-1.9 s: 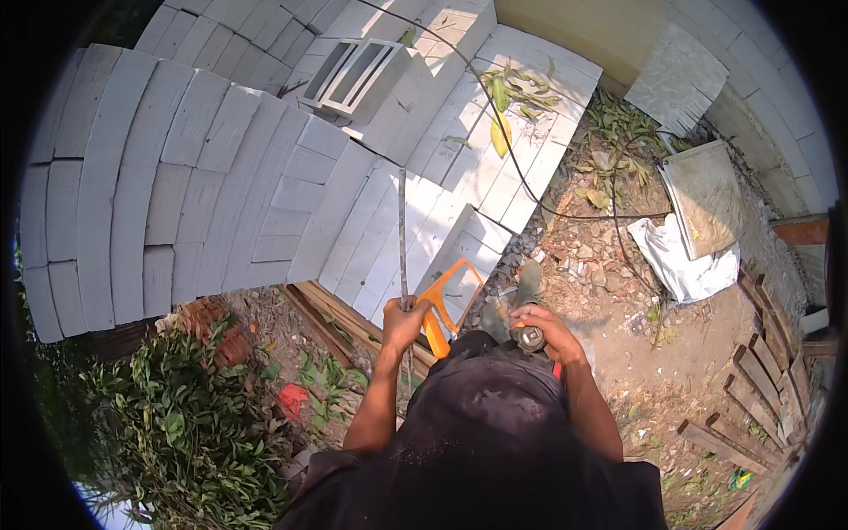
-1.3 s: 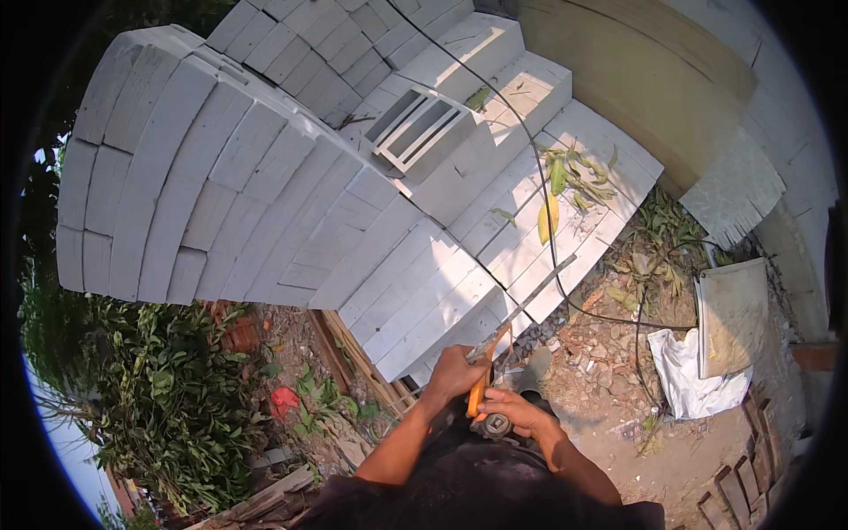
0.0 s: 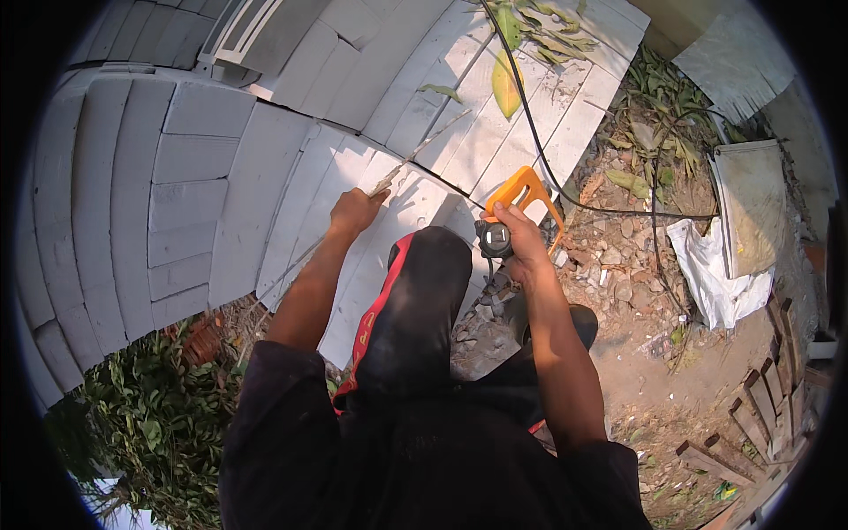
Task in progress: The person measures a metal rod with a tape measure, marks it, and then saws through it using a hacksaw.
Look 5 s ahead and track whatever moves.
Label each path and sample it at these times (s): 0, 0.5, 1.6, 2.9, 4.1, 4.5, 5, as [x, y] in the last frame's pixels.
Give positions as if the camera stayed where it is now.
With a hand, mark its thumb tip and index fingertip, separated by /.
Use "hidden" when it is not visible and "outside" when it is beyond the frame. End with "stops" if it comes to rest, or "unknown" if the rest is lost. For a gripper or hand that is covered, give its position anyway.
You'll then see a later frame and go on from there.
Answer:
orange hacksaw: [530, 199] [528, 146] [532, 176] stops
black and orange tape measure: [494, 238] [480, 157] [486, 290] [450, 268] [326, 252] stops
grey metal rod: [360, 205] [351, 208] [408, 194] [364, 219] [390, 227] stops
pair of rusty metal rods: [367, 199] [345, 191] [356, 205] stops
left hand: [388, 194]/[362, 208] [385, 191]/[357, 165] [386, 206]/[382, 199] [306, 234]/[330, 229] [334, 254]/[342, 242] [324, 247]/[323, 246] [327, 245]/[330, 246]
right hand: [498, 202]/[489, 207] [477, 127]/[472, 137] [519, 271]/[504, 252] [481, 248]/[464, 237] [364, 230]/[372, 233] [471, 147]/[478, 152] [475, 148]/[481, 152]

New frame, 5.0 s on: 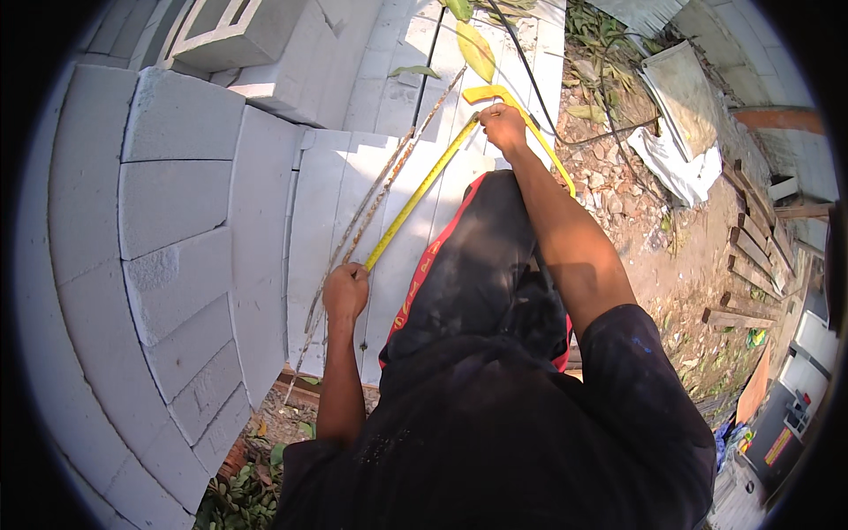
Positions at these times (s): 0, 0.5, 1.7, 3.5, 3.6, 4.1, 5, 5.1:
black and orange tape measure: [354, 276] [352, 280] [338, 294] [362, 281] stops
left hand: [361, 268]/[360, 270] [361, 273]/[360, 276] [351, 286]/[351, 292] [366, 273]/[368, 273] stops
right hand: [479, 115]/[482, 118] [514, 130]/[513, 132] [429, 112]/[426, 112] [453, 161]/[453, 152] [437, 166]/[435, 158] [436, 173]/[434, 169] stops

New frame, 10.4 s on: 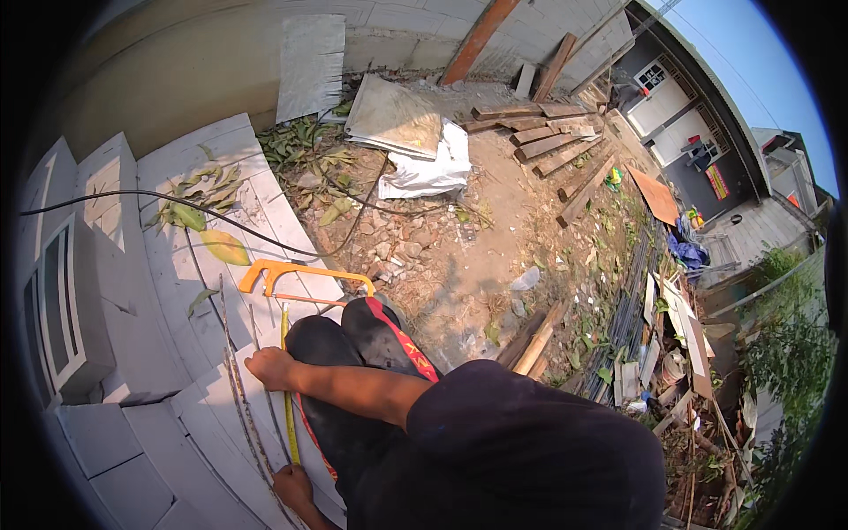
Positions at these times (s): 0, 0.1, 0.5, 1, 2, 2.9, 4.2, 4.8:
orange hacksaw: [305, 276] [305, 276] [305, 276] [305, 276] [305, 276] [305, 276] [305, 276] [292, 263]
black and orange tape measure: [294, 476] [298, 470] [300, 468] [300, 467] [299, 468] [240, 456] [246, 460] [246, 460]
grey metal rod: [270, 404] [270, 404] [270, 404] [270, 404] [270, 404] [270, 404] [266, 356] [270, 352]
left hand: [294, 465]/[294, 468] [298, 459]/[299, 462] [300, 459]/[303, 460] [300, 458]/[303, 457] [299, 460]/[303, 460] [244, 438]/[221, 451] [275, 369]/[266, 367] [280, 369]/[273, 365]
right hand: [265, 374]/[257, 368] [270, 363]/[265, 361] [265, 348]/[264, 349] [261, 351]/[260, 346] [266, 354]/[269, 357] [394, 290]/[396, 288] [276, 272]/[281, 270] [248, 278]/[257, 269]

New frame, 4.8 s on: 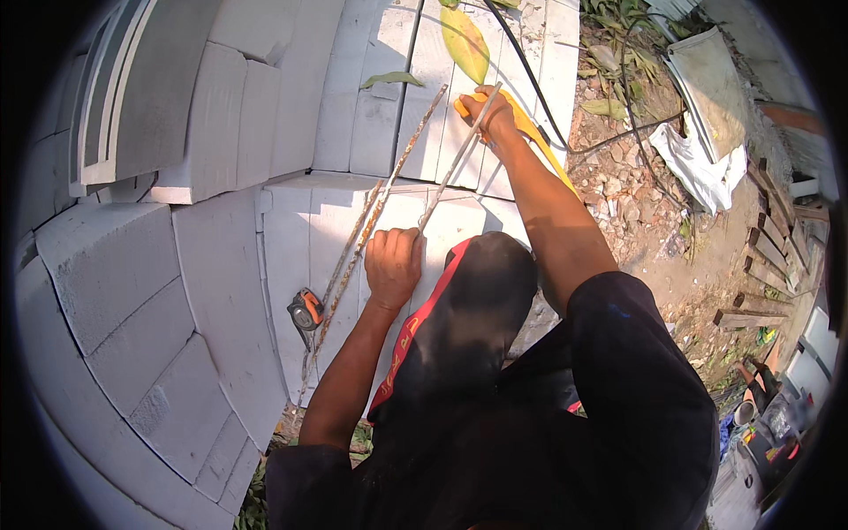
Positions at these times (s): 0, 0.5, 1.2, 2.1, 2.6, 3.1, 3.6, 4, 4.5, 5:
orange hacksaw: [525, 132] [588, 230] [599, 325] [579, 339] [578, 284] [593, 281] [649, 334] [627, 295] [506, 254] [483, 235]
grey metal rod: [424, 220] [423, 225] [444, 224] [446, 238] [446, 238] [446, 238] [446, 238] [446, 238] [446, 238] [462, 214]
left hand: [420, 241]/[416, 234] [423, 235]/[417, 234] [448, 224]/[438, 220] [439, 231]/[452, 204] [425, 259]/[430, 229] [406, 272]/[418, 236] [380, 325]/[367, 317] [339, 274]/[344, 277] [564, 39]/[546, 30] [525, 113]/[512, 129]
right hand: [459, 101]/[475, 97] [619, 255]/[633, 223] [611, 393]/[611, 378] [562, 367]/[554, 363] [593, 363]/[585, 365] [612, 339]/[606, 348] [654, 408]/[646, 406] [623, 377]/[626, 391] [525, 359]/[539, 371] [502, 345]/[517, 327]

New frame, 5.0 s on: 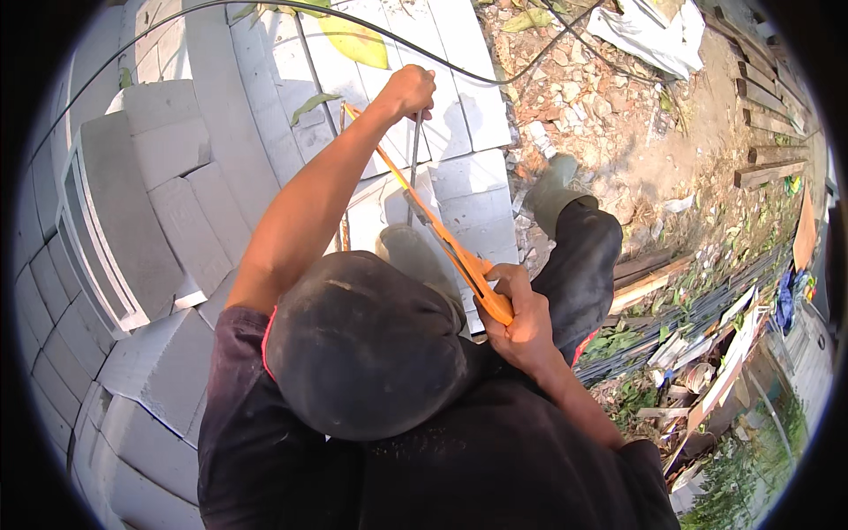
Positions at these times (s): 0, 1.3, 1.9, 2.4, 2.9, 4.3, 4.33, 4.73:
orange hacksaw: [427, 215] [422, 208] [413, 213] [421, 222] [408, 216] [393, 208] stops
left hand: [435, 75]/[433, 93] [313, 95]/[284, 83] [427, 86]/[403, 97] [428, 82]/[405, 94] [429, 85]/[407, 95] [429, 45]/[426, 79] [430, 47]/[423, 82] [426, 69]/[413, 84]
right hand: [482, 299]/[489, 279] [486, 295]/[481, 247] [477, 296]/[472, 249] [480, 315]/[480, 263] [474, 306]/[470, 255] [458, 299]/[460, 240] [458, 300]/[459, 240] [467, 298]/[462, 245]

